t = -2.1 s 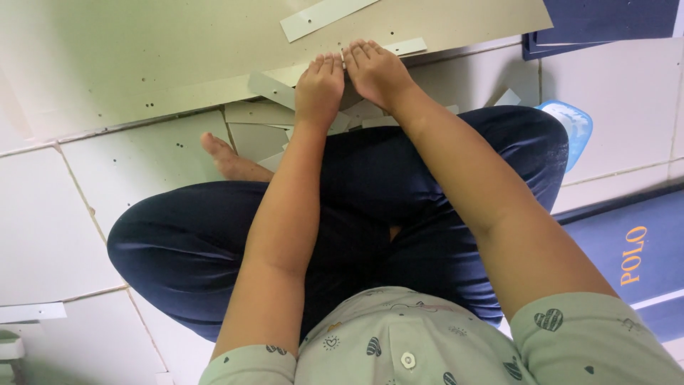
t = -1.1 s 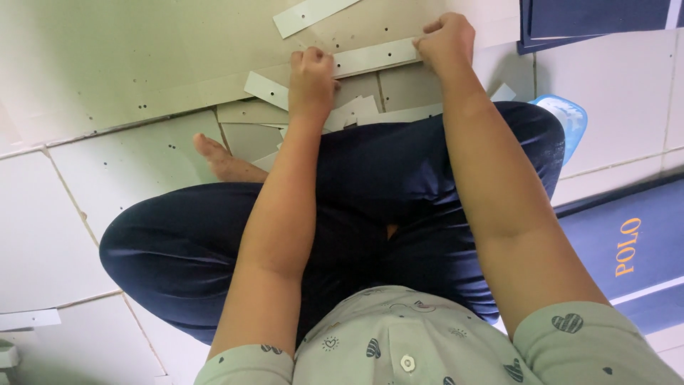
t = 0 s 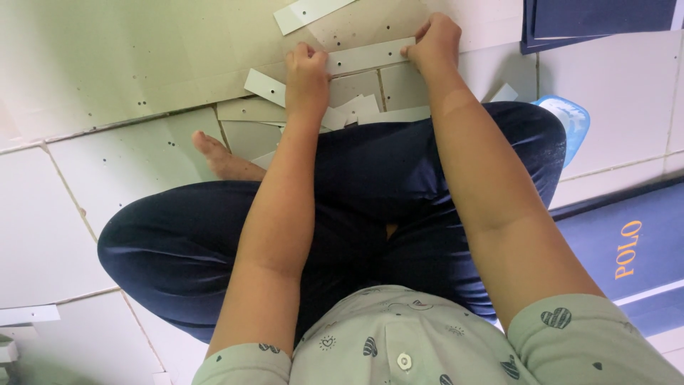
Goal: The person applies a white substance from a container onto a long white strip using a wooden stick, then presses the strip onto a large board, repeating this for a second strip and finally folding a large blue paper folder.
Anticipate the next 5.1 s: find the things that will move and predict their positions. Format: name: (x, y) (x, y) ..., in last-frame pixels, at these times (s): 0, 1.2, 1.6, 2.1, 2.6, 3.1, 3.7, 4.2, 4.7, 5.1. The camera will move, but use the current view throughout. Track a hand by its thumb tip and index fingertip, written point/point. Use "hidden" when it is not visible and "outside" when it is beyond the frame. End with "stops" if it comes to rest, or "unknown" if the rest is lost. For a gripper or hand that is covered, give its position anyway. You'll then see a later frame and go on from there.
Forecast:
white cardboard strip with two holes: (364, 57) (360, 43) (373, 42) (377, 42) (375, 45) (373, 46) (369, 55) stops
white cardboard strip with two holes: (317, 7) (317, 7) (317, 7) (317, 7) (317, 7) (317, 7) (317, 7) (333, 18) outside (671, 119)
large beige paper board: (224, 43) (224, 43) (230, 32) (238, 34) (230, 28) (228, 24) outside stops
left hand: (319, 75)/(321, 69) (307, 76)/(325, 72) (331, 58)/(337, 66) (336, 62)/(346, 55) (335, 64)/(347, 46) (334, 67)/(345, 48) (296, 53)/(301, 8) (315, 59)/(309, 32) (349, 35)/(332, 10) (456, 97)/(446, 67)
right hand: (400, 49)/(417, 39) (418, 39)/(429, 48) (388, 30)/(391, 31) (401, 28)/(397, 35) (403, 31)/(401, 34) (392, 36)/(398, 35) (374, 30)/outside (360, 37)/(338, 15) outside (611, 135)/(610, 143)

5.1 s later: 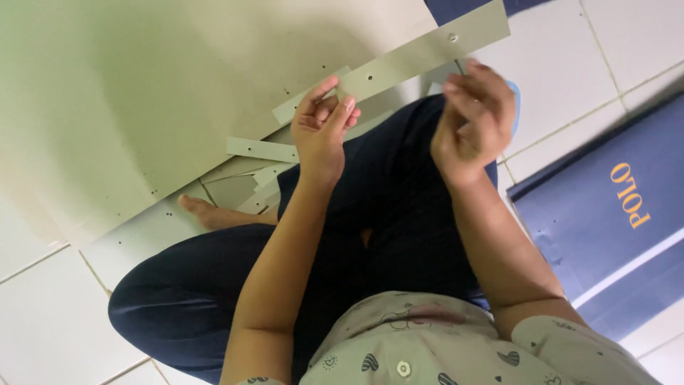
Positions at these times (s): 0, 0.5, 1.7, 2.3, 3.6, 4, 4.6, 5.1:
white cardboard strip with two holes: (415, 58) (509, 90) (544, 115) (544, 106) (526, 132) (502, 138) stops
wooden glue stick: hidden hidden (498, 93) (488, 96) (505, 146) (501, 148) (517, 144) (494, 145)
left hand: (350, 102)/(336, 82) (398, 139)/(392, 130) (411, 155)/(412, 143) (416, 155)/(415, 145) (428, 166)/(425, 159) stops
right hand: (464, 88)/(451, 93) (497, 148)/(505, 129) (504, 90)/(501, 96) (496, 94)/(494, 101) (534, 143)/(536, 141) (513, 147)/(518, 149) (544, 143)/(552, 146) (534, 122)/(534, 135)

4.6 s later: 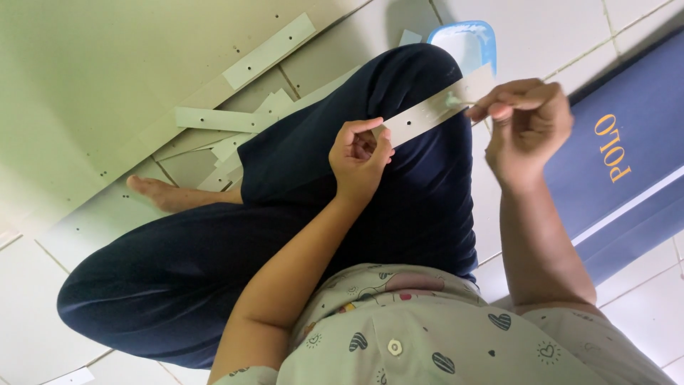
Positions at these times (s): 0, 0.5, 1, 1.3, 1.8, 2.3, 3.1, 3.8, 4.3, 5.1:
wooden glue stick: (478, 105) (455, 105) (488, 84) (495, 79) (514, 86) (471, 104) (498, 95) (479, 102) (500, 80) (449, 103)
right hand: (506, 103)/(517, 106) (499, 76)/(500, 91) (519, 57)/(521, 71) (536, 44)/(536, 60) (562, 64)/(556, 77) (504, 78)/(505, 93) (531, 99)/(525, 94) (500, 90)/(503, 101) (530, 77)/(520, 74) (486, 70)/(489, 85)

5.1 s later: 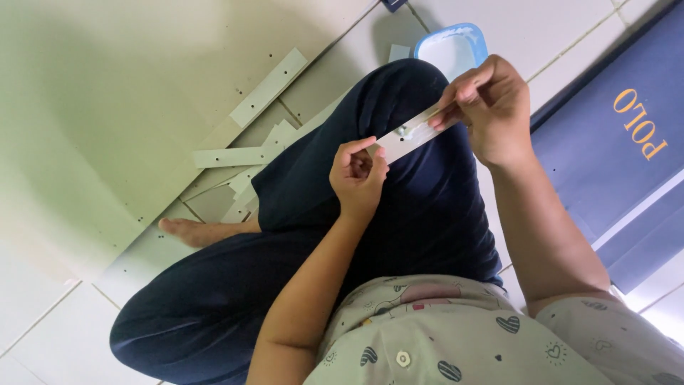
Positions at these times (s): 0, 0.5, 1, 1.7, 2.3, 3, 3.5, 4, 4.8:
wooden glue stick: (434, 113) (460, 113) (487, 96) (453, 118) (458, 111) (437, 108) (454, 98) (495, 89) (452, 121)
right hand: (463, 77)/(469, 90) (489, 82)/(496, 95) (517, 63)/(524, 80) (482, 94)/(485, 103) (479, 90)/(483, 98) (462, 72)/(472, 86) (486, 63)/(494, 77) (534, 56)/(535, 73) (491, 91)/(492, 102)

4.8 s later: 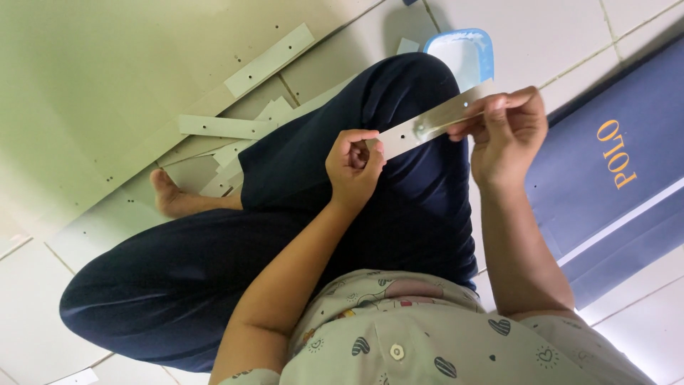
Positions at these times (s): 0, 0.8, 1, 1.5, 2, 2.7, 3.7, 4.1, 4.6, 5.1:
white cardboard strip with two holes: (433, 122) (433, 120) (435, 122) (434, 121) (431, 124) (432, 121) (424, 90) (419, 87) (420, 93) (408, 89)
wooden glue stick: (457, 121) (448, 128) (506, 100) (499, 89) (473, 95) (495, 90) (562, 46) (488, 73) hidden hidden
left hand: (377, 142)/(375, 135) (379, 142)/(375, 137) (379, 143)/(376, 138) (378, 143)/(376, 138) (377, 143)/(374, 138) (377, 143)/(375, 138) (371, 129)/(367, 121) (365, 124)/(360, 119) (364, 129)/(359, 124) (349, 132)/(347, 126)
right hand: (500, 96)/(499, 107) (487, 103)/(490, 115) (554, 70)/(552, 89) (541, 57)/(538, 76) (510, 73)/(511, 86) (542, 56)/(540, 78) (609, 50)/(602, 63) (503, 71)/(503, 74) (481, 66)/(487, 56) (471, 52)/(487, 37)

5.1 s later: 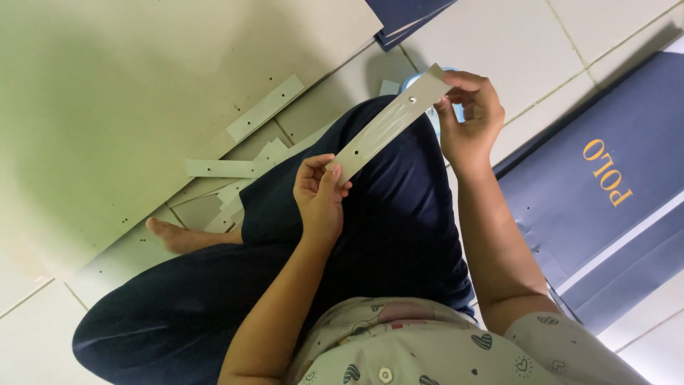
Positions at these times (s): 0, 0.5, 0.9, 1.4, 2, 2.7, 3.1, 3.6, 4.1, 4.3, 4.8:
white cardboard strip with two holes: (385, 126) (235, 144) (77, 187) (26, 242) (64, 233) (74, 223) (78, 229) (105, 235) (110, 235) stops
left hand: (335, 166)/(333, 161) (149, 200)/(168, 185) (34, 240)/(11, 222) outside (47, 275)/(39, 274) (109, 256)/(91, 248) (111, 259)/(89, 259) (104, 259)/(74, 256) (105, 260)/(77, 254) (103, 260)/(78, 253) (107, 259)/(83, 250)
right hand: (437, 91)/(447, 78) (304, 97)/(311, 87) (141, 149)/(133, 147) (85, 212)/(69, 200) (102, 220)/(88, 207) (113, 213)/(100, 199) (115, 217)/(102, 202) (128, 226)/(124, 210) (134, 223)/(125, 209) stops

